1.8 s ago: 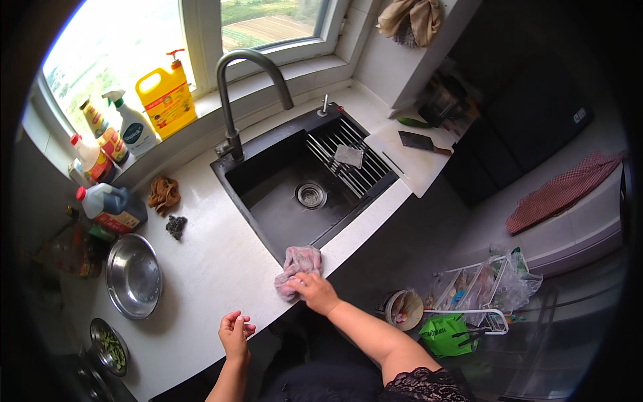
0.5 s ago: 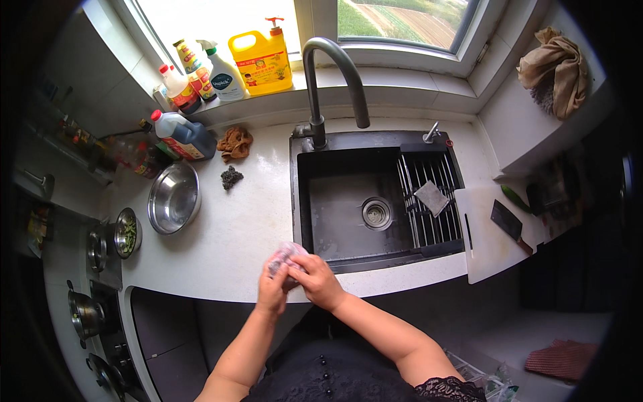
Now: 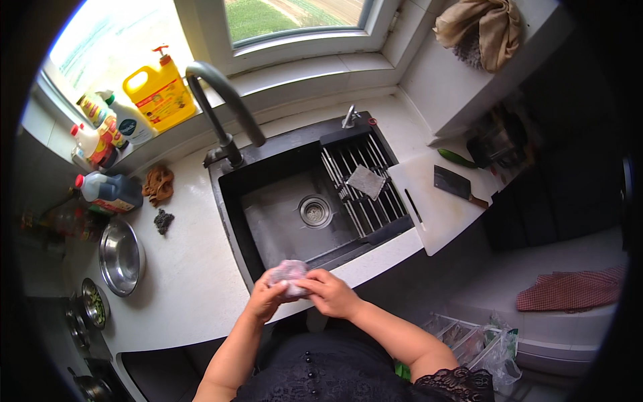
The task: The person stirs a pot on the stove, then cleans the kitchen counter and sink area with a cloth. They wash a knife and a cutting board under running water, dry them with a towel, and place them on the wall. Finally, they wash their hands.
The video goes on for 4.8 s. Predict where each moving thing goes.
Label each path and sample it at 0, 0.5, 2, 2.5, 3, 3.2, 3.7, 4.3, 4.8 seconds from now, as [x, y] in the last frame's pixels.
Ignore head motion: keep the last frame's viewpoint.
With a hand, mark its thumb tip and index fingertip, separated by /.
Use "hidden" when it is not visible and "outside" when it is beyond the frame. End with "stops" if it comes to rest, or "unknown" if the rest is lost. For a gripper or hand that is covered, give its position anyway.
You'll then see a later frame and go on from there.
pink dishcloth: [289, 276] [361, 257] [376, 215] stops
cleaver with wooden handle: [455, 185] [455, 185] [444, 175] [427, 152] [373, 176] [328, 193] [285, 193] [300, 216] [294, 204]
left hand: [287, 283]/[291, 268] [357, 263]/[350, 254] [414, 214]/[408, 209] [417, 194]/[415, 184] [307, 200]/[298, 190] [244, 191]/[230, 173] [211, 185]/[203, 164] [298, 196]/[285, 183] [315, 238]/[308, 211]
right hand: [312, 296]/[298, 282] [382, 265]/[376, 257] [475, 209]/[469, 196] [459, 194]/[451, 185] [411, 211]/[403, 204] [356, 220]/[353, 215] [298, 204]/[297, 204] [316, 226]/[315, 223] [329, 234]/[313, 217]

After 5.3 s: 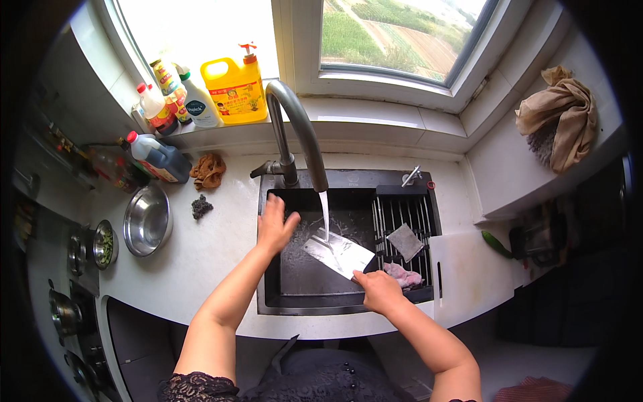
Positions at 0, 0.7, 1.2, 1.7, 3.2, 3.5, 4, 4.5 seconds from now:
cleaver with wooden handle: [341, 254] [341, 256] [338, 268] [369, 248] [534, 70] [530, 74] [555, 99] [556, 107]
beige towel: [559, 117] [559, 117] [559, 117] [559, 117] [559, 117] [556, 118] [584, 189] [573, 172]
left hand: [295, 217]/[276, 199] [329, 239]/[326, 250] [327, 262]/[326, 268] [358, 247]/[357, 255] [541, 117]/[537, 126] [533, 124]/[515, 125] [548, 140]/[531, 137] [551, 145]/[537, 142]
right hand: [367, 290]/[356, 275] [351, 286]/[352, 277] [352, 299]/[351, 284] [387, 297]/[391, 275] [537, 150]/[543, 131] [585, 104]/[588, 90] [615, 172]/[616, 161] [606, 158]/[606, 149]

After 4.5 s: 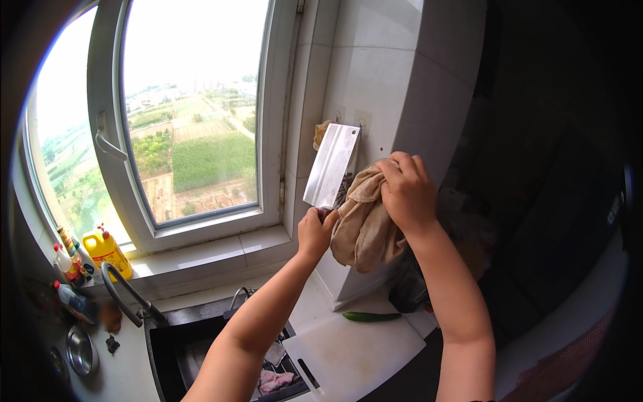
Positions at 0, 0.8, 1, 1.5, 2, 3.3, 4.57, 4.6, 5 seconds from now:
cleaver with wooden handle: [332, 169] [334, 169] [338, 170] [334, 229] stops
beige towel: [367, 221] [381, 224] [383, 220] [351, 194] [338, 177] stops
green cucumber: [371, 317] [371, 317] [371, 317] [371, 317] [371, 317] [368, 315] [211, 363] [207, 365] [173, 380]
left hand: [337, 211]/[322, 218] [338, 213]/[326, 218] [341, 222]/[332, 214] [321, 208]/[317, 182] [308, 197]/[311, 188] [302, 315]/[288, 298] [220, 367]/[202, 364] [214, 370]/[198, 367] [161, 377]/[160, 374]
right hand: [391, 175]/[383, 166] [402, 183]/[396, 176] [407, 176]/[401, 167] [364, 137]/[360, 129] [355, 147]/[344, 128] [383, 323]/[379, 309] [237, 375]/[229, 357] [236, 377]/[227, 360] [209, 390]/[202, 377]

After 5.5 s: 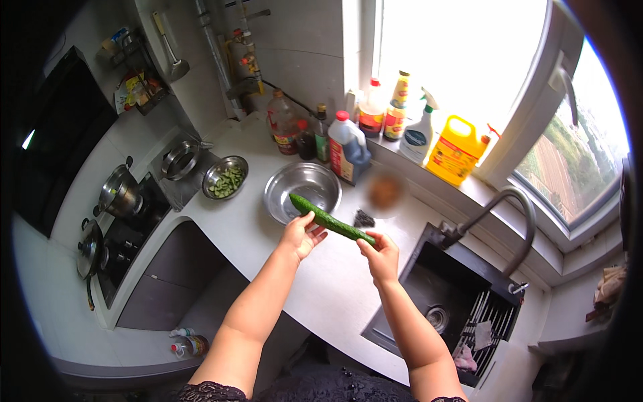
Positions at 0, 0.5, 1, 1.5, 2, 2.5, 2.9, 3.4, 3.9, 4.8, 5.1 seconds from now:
green cucumber: [332, 222] [309, 202] stops
white cutting board: [510, 374] [510, 374] [510, 374] [510, 374] [507, 382] [516, 394] [508, 385] [443, 338] [463, 319] [479, 321] [490, 322]
left hand: [312, 213]/[316, 214] [294, 196]/[300, 202] [322, 216]/[321, 212] [442, 343]/[442, 337] [484, 366]/[470, 356] [487, 371]/[487, 366] [450, 363]/[464, 350] [380, 329]/[394, 308] [392, 333]/[396, 311] [427, 325]/[432, 308] [429, 330]/[435, 311]
right hand: [359, 242]/[365, 233] [327, 208]/[333, 201] [349, 243]/[356, 234] [469, 367]/[476, 365] outside outside outside [428, 369]/[419, 380] [433, 278]/[434, 269] [427, 291]/[428, 271] [434, 290]/[436, 279]

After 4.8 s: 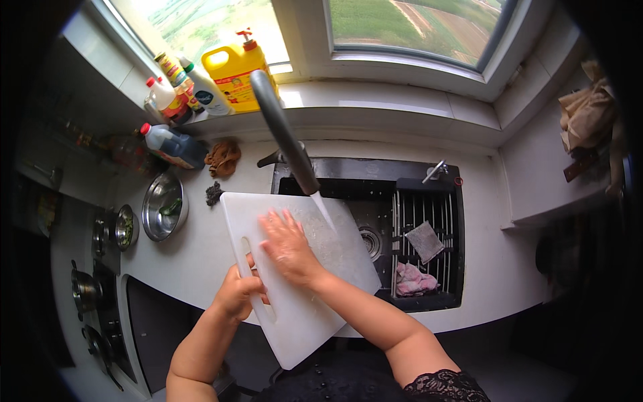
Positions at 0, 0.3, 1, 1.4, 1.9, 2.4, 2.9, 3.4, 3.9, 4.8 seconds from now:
white cutting board: [299, 271] [296, 275] [283, 274] [293, 276] [274, 280] [264, 275] [220, 294] [219, 298] [273, 280] [276, 264]
gray faucet lever: [268, 160] [268, 160] [268, 160] [268, 160] [268, 160] [268, 160] [277, 156] stops
left hand: [261, 287]/[274, 261] [247, 296]/[261, 268] [235, 300]/[248, 265] [244, 279]/[254, 255] [207, 294]/[218, 263] [213, 303]/[217, 272] [182, 323]/[190, 290] [184, 318]/[196, 284] [203, 309]/[222, 278] [202, 307]/[213, 287]
right hand: [269, 242]/[270, 216] [319, 224]/[324, 209] [334, 262]/[343, 245] [321, 222]/[307, 226] [344, 252]/[352, 240] [322, 278]/[327, 255] [256, 187]/[249, 165] [274, 184]/[272, 170] [362, 241]/[357, 246] [384, 229]/[365, 233]

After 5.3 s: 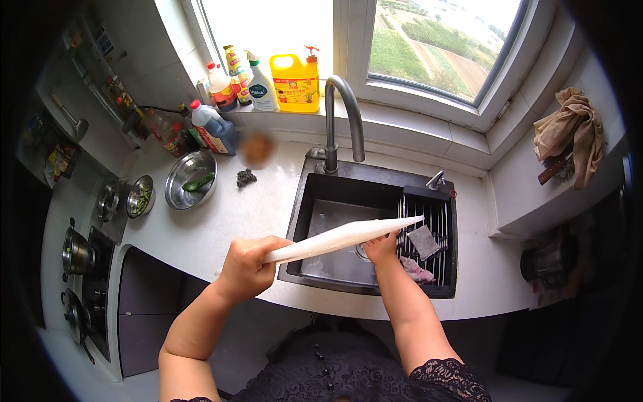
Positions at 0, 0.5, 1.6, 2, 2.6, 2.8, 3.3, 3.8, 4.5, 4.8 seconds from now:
beige towel: [571, 133] [571, 133] [571, 133] [571, 133] [571, 133] [571, 133] [571, 133] [535, 143] [549, 108] [551, 107]
white cutting board: [337, 239] [333, 229] [394, 211] [444, 228] [558, 220] [552, 206] [542, 198] [541, 207] [540, 204] [537, 202]
left hand: [270, 255]/[289, 244] [281, 240]/[293, 234] [315, 205]/[298, 182] [374, 188]/[361, 152] [544, 159]/[536, 127] [543, 151]/[532, 125] [544, 149]/[529, 126] [552, 146]/[548, 131] [571, 96]/[569, 83] [568, 88]/[558, 74]
right hand: [397, 227]/[374, 225] [396, 226]/[378, 233] [476, 232]/[477, 212] [500, 264]/[501, 247] [568, 270]/[567, 265] [561, 247]/[558, 246] [550, 229]/[544, 230] stops

